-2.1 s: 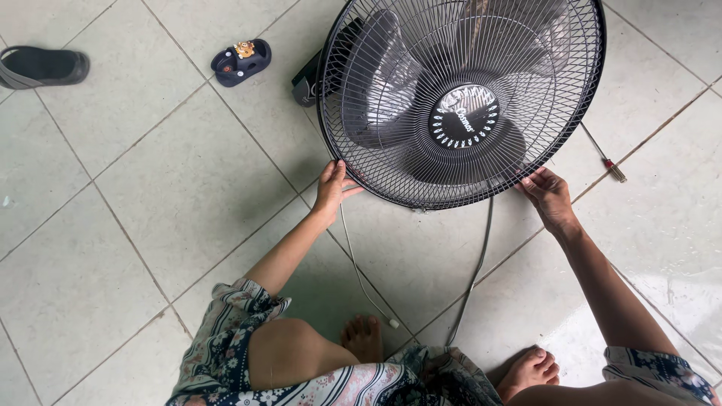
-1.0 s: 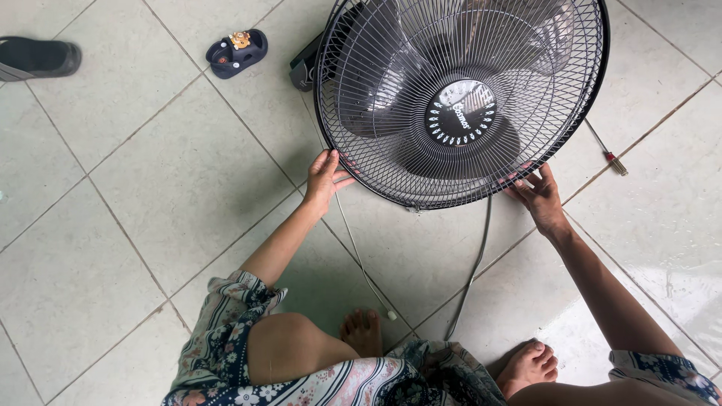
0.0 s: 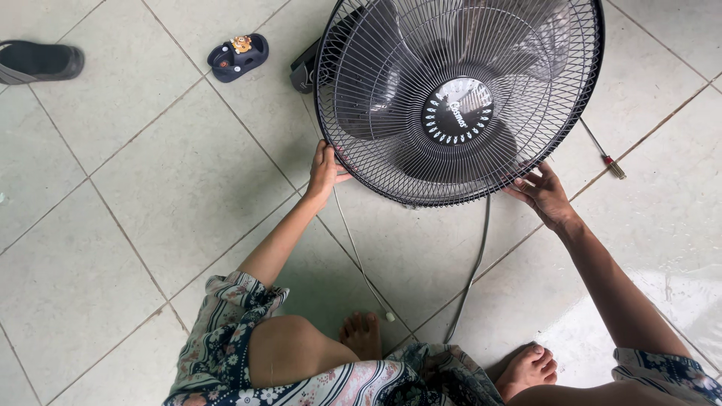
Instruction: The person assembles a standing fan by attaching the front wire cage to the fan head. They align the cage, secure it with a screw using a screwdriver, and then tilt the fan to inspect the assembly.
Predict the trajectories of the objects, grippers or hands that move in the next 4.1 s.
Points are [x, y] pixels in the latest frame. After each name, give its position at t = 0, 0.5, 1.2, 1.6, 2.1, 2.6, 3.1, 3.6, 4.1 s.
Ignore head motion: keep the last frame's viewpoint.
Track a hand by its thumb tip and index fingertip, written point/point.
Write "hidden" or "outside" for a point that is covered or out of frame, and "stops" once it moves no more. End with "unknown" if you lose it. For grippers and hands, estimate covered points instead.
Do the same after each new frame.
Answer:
black electric fan with wire cage: [457, 88] [457, 82] [463, 71] [461, 62] [458, 44] [453, 47] [451, 48] [453, 46] [449, 52]
left hand: [331, 146]/[340, 146] [326, 133]/[337, 133] [321, 87]/[327, 81] [323, 42]/[330, 37] outside outside outside outside outside
right hand: [516, 181]/[519, 161] [533, 161]/[533, 148] [590, 88]/[573, 85] [601, 35]/[590, 31] outside/[593, 12] outside/[585, 8] outside/[579, 13] [588, 25]/[580, 14] [549, 117]/[546, 118]

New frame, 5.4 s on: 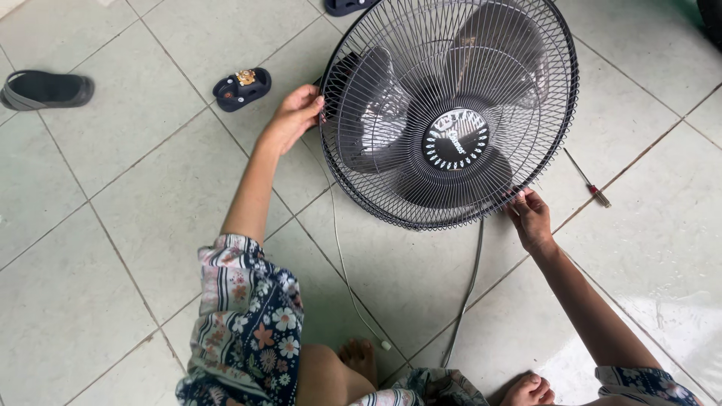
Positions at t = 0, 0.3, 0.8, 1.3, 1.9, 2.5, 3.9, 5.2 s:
black electric fan with wire cage: [449, 111] [451, 111] [449, 111] [451, 111] [450, 111] [454, 109] [458, 110] [453, 85]
left hand: [323, 98]/[326, 97] [321, 103]/[323, 116] [322, 136]/[323, 124] [322, 135]/[325, 133] [327, 161]/[327, 147] [332, 160]/[327, 145] [343, 180]/[344, 176] [341, 139]/[345, 140]
right hand: [517, 191]/[514, 190] [520, 188]/[518, 190] [517, 190]/[515, 190] [520, 188]/[516, 187] [519, 188]/[517, 189] [522, 187]/[518, 188] [501, 208]/[503, 190] [539, 171]/[533, 158]

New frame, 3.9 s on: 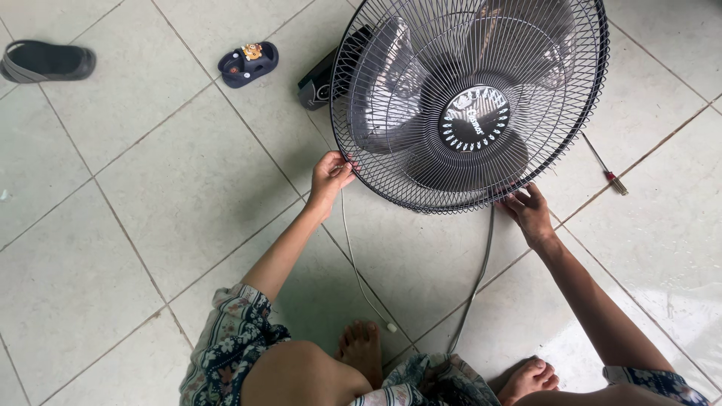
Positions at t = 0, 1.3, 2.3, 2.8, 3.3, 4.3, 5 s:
black electric fan with wire cage: [468, 95] [464, 68] [483, 49] [483, 41] [486, 42] [482, 49] [479, 61]
left hand: [349, 165]/[349, 161] [347, 122]/[352, 123] [383, 84]/[375, 88] [397, 75]/[365, 28] [404, 87]/[466, 52] [478, 147]/[499, 92] [496, 173]/[508, 123]
right hand: [508, 197]/[511, 178] [549, 158]/[544, 145] [596, 122]/[585, 118] [600, 101]/[581, 102] [598, 104]/[581, 103] [607, 105]/[589, 106] [586, 107]/[580, 101]

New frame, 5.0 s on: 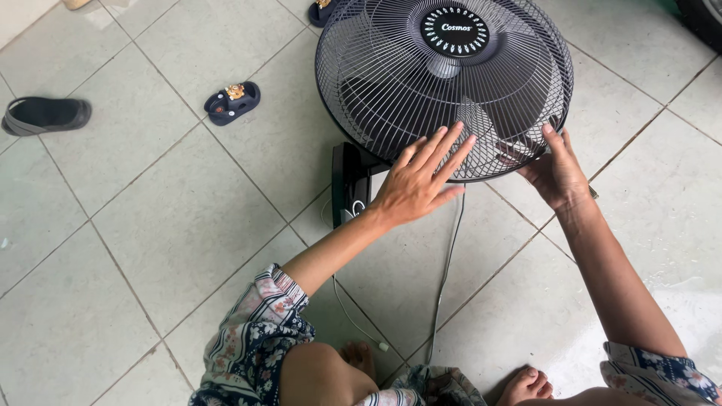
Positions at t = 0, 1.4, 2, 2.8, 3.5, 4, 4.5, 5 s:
black electric fan with wire cage: [440, 86] [440, 94] [432, 101] [387, 97] [376, 96] [371, 94] [377, 93] [362, 94]
left hand: [465, 191]/[469, 144] [354, 196]/[346, 197] [342, 203]/[336, 198] [331, 208]/[332, 204] [331, 208]/[333, 201] [333, 209]/[332, 199] [332, 208]/[328, 195] [331, 207]/[333, 207]
right hand: [545, 123]/[542, 116] [547, 143]/[532, 132] [533, 163]/[520, 138] [485, 157]/[509, 106] [475, 152]/[494, 102] [471, 148]/[490, 99] [475, 146]/[485, 104] [455, 151]/[480, 95]

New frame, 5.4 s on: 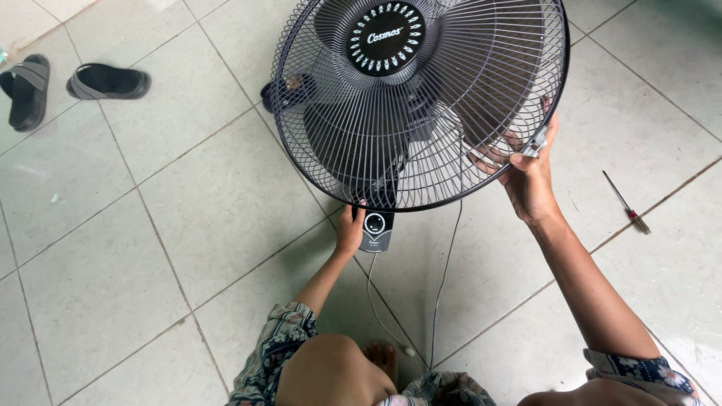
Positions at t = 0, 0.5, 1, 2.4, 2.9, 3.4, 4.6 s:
black electric fan with wire cage: [413, 90] [460, 97] [479, 100] stops
red-handled screwdriver: [628, 209] [628, 209] [628, 209] [628, 209] [628, 209] [628, 209] [566, 232]
left hand: [362, 201]/[362, 197] [371, 198]/[355, 181] [373, 189]/[354, 169] [459, 126]/[477, 80] [476, 127]/[487, 75] [479, 130]/[483, 79] [483, 130]/[487, 81]
right hand: [510, 154]/[550, 100] [560, 174]/[592, 127] [571, 181]/[587, 146] [571, 170]/[595, 131] [570, 168]/[587, 135] [608, 158]/[587, 132] [553, 248]/[548, 238]

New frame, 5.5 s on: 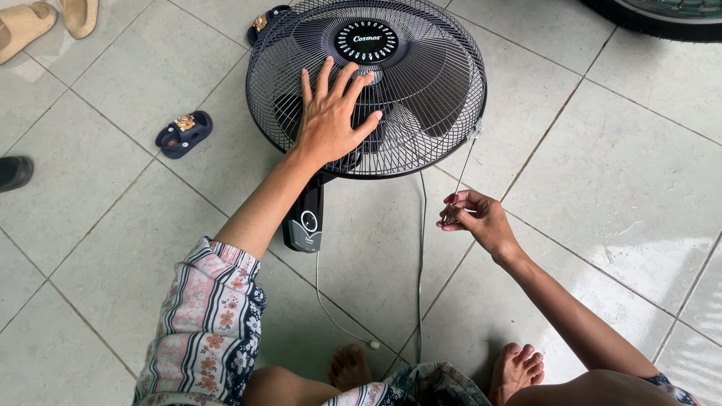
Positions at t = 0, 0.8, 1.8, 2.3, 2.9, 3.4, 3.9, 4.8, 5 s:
red-handled screwdriver: [457, 189] [455, 188] [462, 182] [473, 175] stops
left hand: [380, 118]/[368, 76] [380, 119]/[368, 77] [384, 124]/[374, 81] [391, 121]/[377, 80] [397, 127]/[379, 84] [398, 130]/[379, 88] [400, 134]/[382, 90] stops
right hand: [454, 208]/[448, 205] [449, 207]/[446, 205] [467, 181]/[453, 187] [474, 179]/[464, 184] [469, 173]/[473, 184] [482, 172]/[470, 183] [471, 176]/[466, 185] [474, 171]/[466, 178] [478, 175]/[464, 180]

